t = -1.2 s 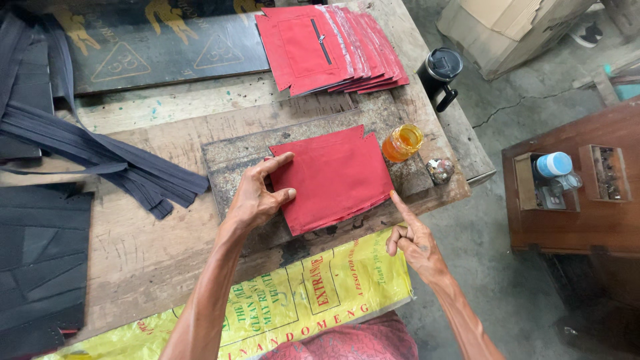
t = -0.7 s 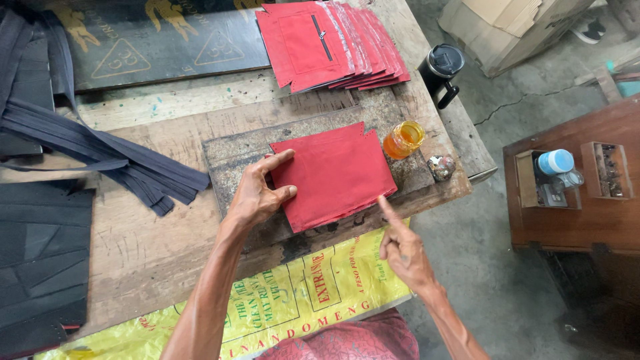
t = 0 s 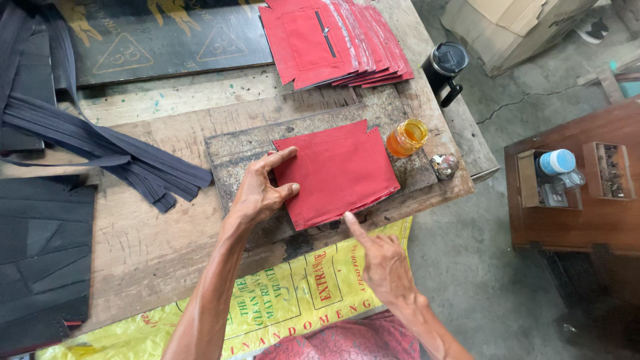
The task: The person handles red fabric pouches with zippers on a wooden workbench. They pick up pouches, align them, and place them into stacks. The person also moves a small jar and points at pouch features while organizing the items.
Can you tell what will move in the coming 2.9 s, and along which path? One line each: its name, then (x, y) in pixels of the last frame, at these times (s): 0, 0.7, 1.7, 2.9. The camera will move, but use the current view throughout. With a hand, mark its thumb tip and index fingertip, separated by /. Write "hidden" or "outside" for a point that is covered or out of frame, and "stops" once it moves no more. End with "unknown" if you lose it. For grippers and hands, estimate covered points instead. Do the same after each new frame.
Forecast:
right hand: (372, 247)/(353, 213) (416, 224)/(399, 183) (413, 224)/(399, 185) (455, 152)/(429, 144)

